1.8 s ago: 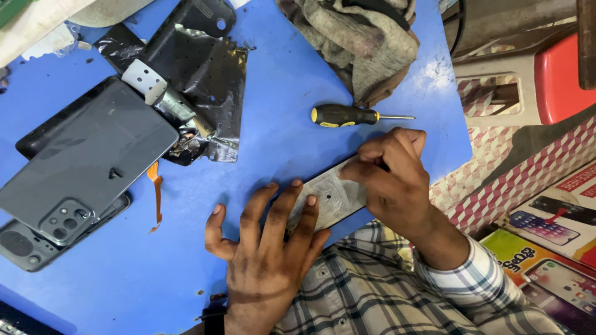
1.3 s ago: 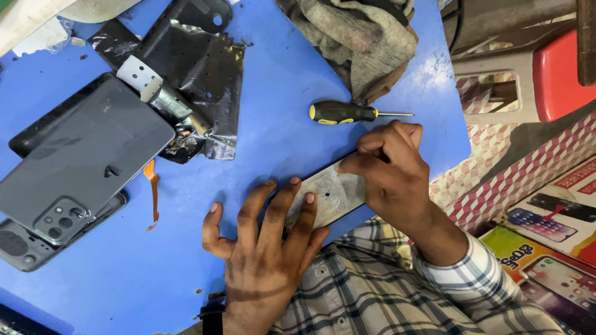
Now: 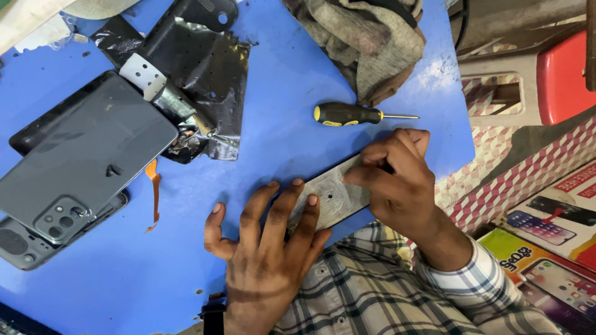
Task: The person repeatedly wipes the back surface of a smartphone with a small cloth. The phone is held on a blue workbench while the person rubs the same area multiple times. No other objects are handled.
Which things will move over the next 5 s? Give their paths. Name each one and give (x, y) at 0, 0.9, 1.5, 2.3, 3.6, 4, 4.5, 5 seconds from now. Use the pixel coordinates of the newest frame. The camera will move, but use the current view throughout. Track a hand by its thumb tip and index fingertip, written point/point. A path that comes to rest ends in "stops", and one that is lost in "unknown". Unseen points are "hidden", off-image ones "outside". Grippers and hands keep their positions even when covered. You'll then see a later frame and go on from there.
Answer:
right hand: (364, 175)/(348, 173) (370, 173)/(351, 174) (371, 180)/(352, 180) (375, 174)/(357, 177) (374, 175)/(360, 181) (371, 183)/(359, 185) (373, 184)/(360, 186) (372, 189)/(360, 192)

